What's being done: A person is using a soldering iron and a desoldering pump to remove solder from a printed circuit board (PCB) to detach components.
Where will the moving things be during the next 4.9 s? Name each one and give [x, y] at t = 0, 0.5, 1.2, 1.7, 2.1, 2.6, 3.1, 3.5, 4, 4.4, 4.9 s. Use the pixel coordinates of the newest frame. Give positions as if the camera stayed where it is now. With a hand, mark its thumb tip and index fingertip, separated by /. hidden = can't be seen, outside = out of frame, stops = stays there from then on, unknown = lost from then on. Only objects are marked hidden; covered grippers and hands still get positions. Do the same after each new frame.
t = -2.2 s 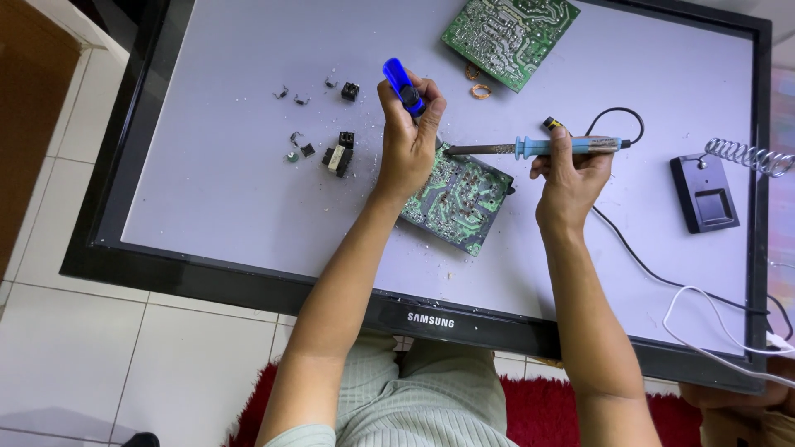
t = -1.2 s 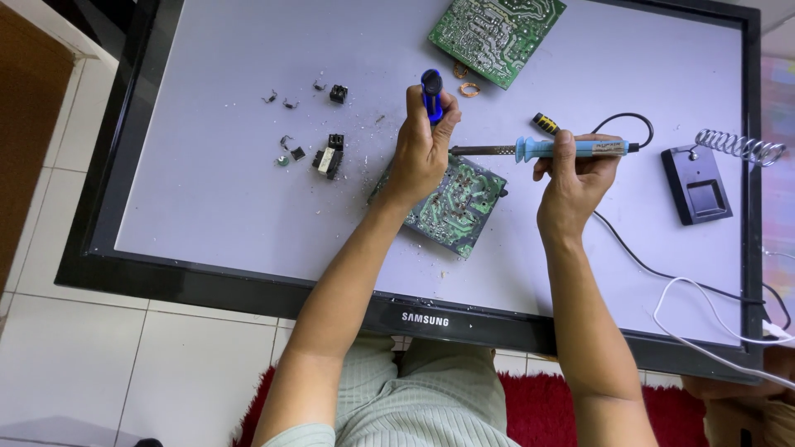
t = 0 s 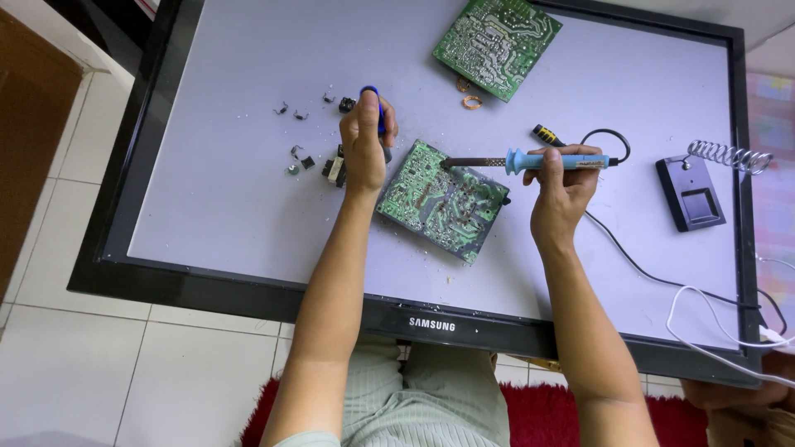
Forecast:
light blue soldering iron: [527, 161] [523, 168] [520, 166] [531, 160] [524, 159] [523, 154] [519, 137] [523, 140] [524, 140] [519, 135] [504, 141]
blue desoldering pump: [378, 122] [384, 109] [381, 106] [385, 104] [376, 106] [379, 81] [378, 79] [405, 90] [414, 98] stops
left hand: [367, 95]/[394, 130] [387, 100]/[404, 103] [385, 98]/[401, 99] [389, 98]/[406, 102] [398, 101]/[391, 90] [401, 76]/[388, 58] [399, 72]/[388, 57] [427, 87]/[417, 75] [437, 95]/[425, 82] [438, 95]/[428, 81] [440, 97]/[432, 83]
right hand: [555, 149]/[561, 151] [544, 160]/[563, 161] [538, 160]/[558, 159] [558, 153]/[571, 153] [551, 152]/[565, 154] [546, 142]/[565, 142] [542, 115]/[560, 108] [550, 119]/[563, 114] [551, 113]/[565, 108] [543, 108]/[559, 109] [515, 121]/[534, 120]

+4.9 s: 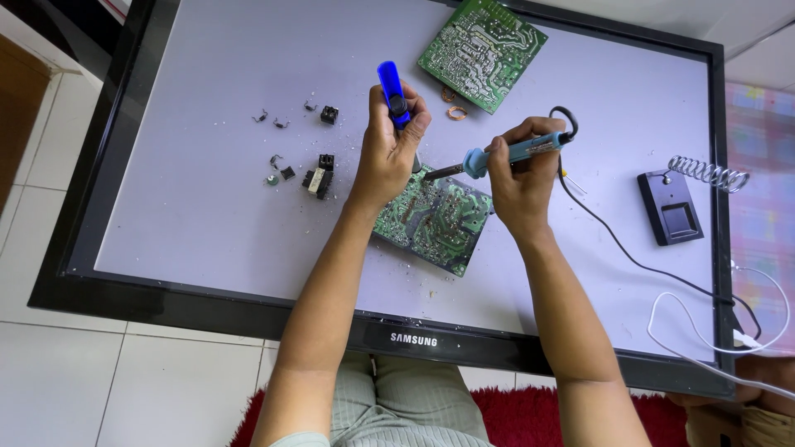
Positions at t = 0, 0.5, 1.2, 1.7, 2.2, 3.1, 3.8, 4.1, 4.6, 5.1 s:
light blue soldering iron: [487, 159] [491, 156] [501, 149] [509, 148] [511, 147] [506, 148] [505, 148] [492, 162] [487, 167] [494, 165]
blue desoldering pump: [401, 115] [400, 116] [403, 118] [410, 122] [424, 127] [383, 128] [389, 110] [373, 105] [385, 112] [409, 119]
left hand: [422, 114]/[414, 99] [423, 115]/[413, 100] [428, 117]/[416, 102] [433, 121]/[425, 107] [446, 129]/[439, 124] [378, 101]/[398, 138] [393, 103]/[408, 104] [376, 98]/[394, 98] [409, 108]/[397, 86] [432, 116]/[424, 101]
right hand: [498, 138]/[517, 138] [507, 130]/[524, 134] [516, 127]/[534, 127] [530, 120]/[547, 126] [530, 118]/[545, 118] [525, 120]/[540, 119] [524, 123]/[543, 123] [501, 147]/[520, 142] [497, 157]/[514, 149] [507, 159]/[525, 143]

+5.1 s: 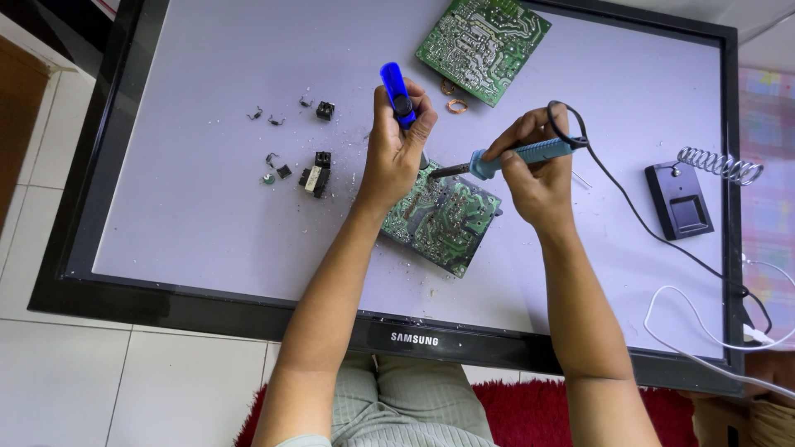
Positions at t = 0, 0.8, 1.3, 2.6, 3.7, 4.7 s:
light blue soldering iron: [494, 161] [513, 156] [513, 146] [503, 142] [510, 135] [510, 134]
blue desoldering pump: [406, 115] [427, 124] [384, 108] [387, 103] [385, 106] [405, 112]
left hand: [430, 112]/[421, 96] [448, 125]/[442, 116] [413, 105]/[405, 94] [389, 98]/[407, 101] [414, 101]/[401, 82] [433, 111]/[425, 92]
right hand: [508, 155]/[526, 138] [525, 141]/[543, 124] [525, 116]/[556, 116] [520, 115]/[548, 116] [529, 111]/[553, 107] [535, 107]/[554, 106]

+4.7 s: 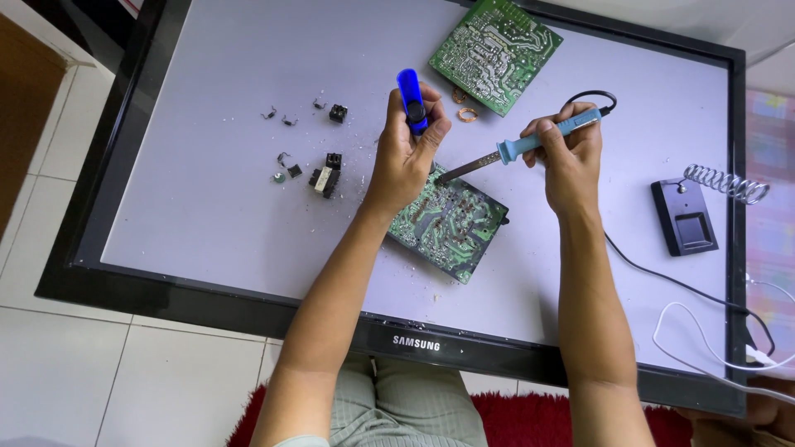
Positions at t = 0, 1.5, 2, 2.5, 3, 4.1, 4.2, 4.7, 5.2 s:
light blue soldering iron: [519, 145] [508, 155] [510, 165] [522, 159] [508, 155] [513, 147] stops
blue desoldering pump: [417, 119] [408, 116] [417, 119] [441, 130] [383, 112] [405, 112] stops
left hand: [445, 120]/[438, 101] [435, 115]/[426, 95] [439, 117]/[433, 101] [461, 134]/[458, 131] [398, 97]/[404, 104] [413, 107]/[430, 113] stops
right hand: [545, 120]/[564, 120] [523, 130]/[545, 132] [515, 150]/[534, 134] [535, 138]/[552, 126] [526, 133]/[546, 130] [535, 120]/[552, 119] [534, 120]/[552, 120] [538, 125]/[553, 119] [537, 129]/[551, 122]

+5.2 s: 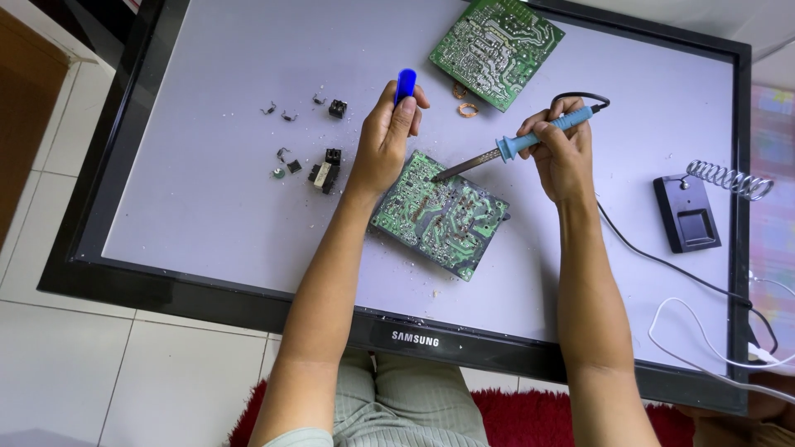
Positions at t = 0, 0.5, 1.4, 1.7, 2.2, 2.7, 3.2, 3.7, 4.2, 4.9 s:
light blue soldering iron: [517, 143] [517, 146] [517, 137] [518, 138] [518, 138] [516, 141] [524, 137] [520, 139] [506, 154] [501, 155]
left hand: [410, 99]/[426, 107] [409, 100]/[426, 108] [410, 100]/[426, 107] [410, 99]/[426, 108] [409, 99]/[425, 107] [397, 96]/[416, 99] [434, 110]/[428, 88] [441, 114]/[435, 93] [440, 114]/[433, 92] [437, 111]/[427, 90]
right hand: [538, 124]/[553, 117] [539, 128]/[553, 121] [534, 112]/[555, 111] [536, 111]/[556, 109] [535, 117]/[554, 113] [531, 118]/[552, 119] [546, 106]/[564, 117] [539, 110]/[560, 118] [516, 129]/[539, 133] [513, 130]/[531, 129]

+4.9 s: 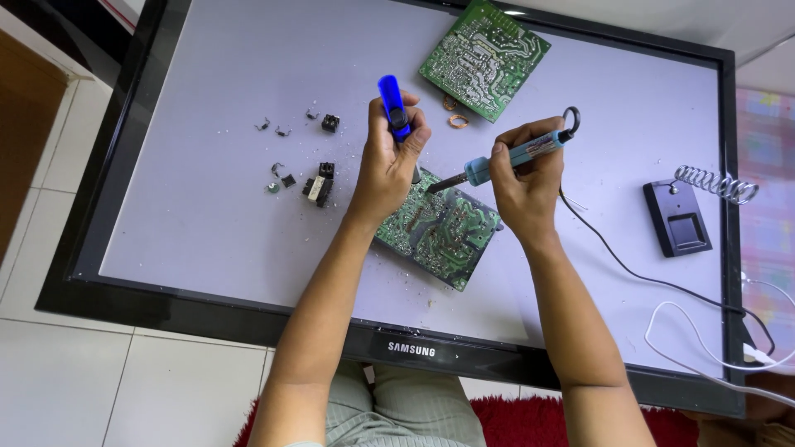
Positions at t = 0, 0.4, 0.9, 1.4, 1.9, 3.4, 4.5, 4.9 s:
light blue soldering iron: [491, 166] [499, 162] [514, 156] [512, 156] [505, 154] [500, 158] [511, 146] [519, 150]
blue desoldering pump: [400, 127] [405, 134] [416, 141] [439, 145] [388, 132] [387, 131] [406, 135] [424, 140]
left hand: [426, 126]/[416, 106] [427, 130]/[418, 113] [439, 137]/[432, 123] [461, 144]/[458, 136] [408, 123]/[403, 117] [389, 123]/[406, 130] [423, 131]/[418, 115] [444, 136]/[440, 121]
right hand: [501, 141]/[518, 140] [514, 137]/[530, 135] [530, 129]/[549, 128] [527, 129]/[547, 124] [517, 130]/[536, 124] [511, 138]/[529, 130] [523, 125]/[541, 123] [530, 125]/[550, 119]

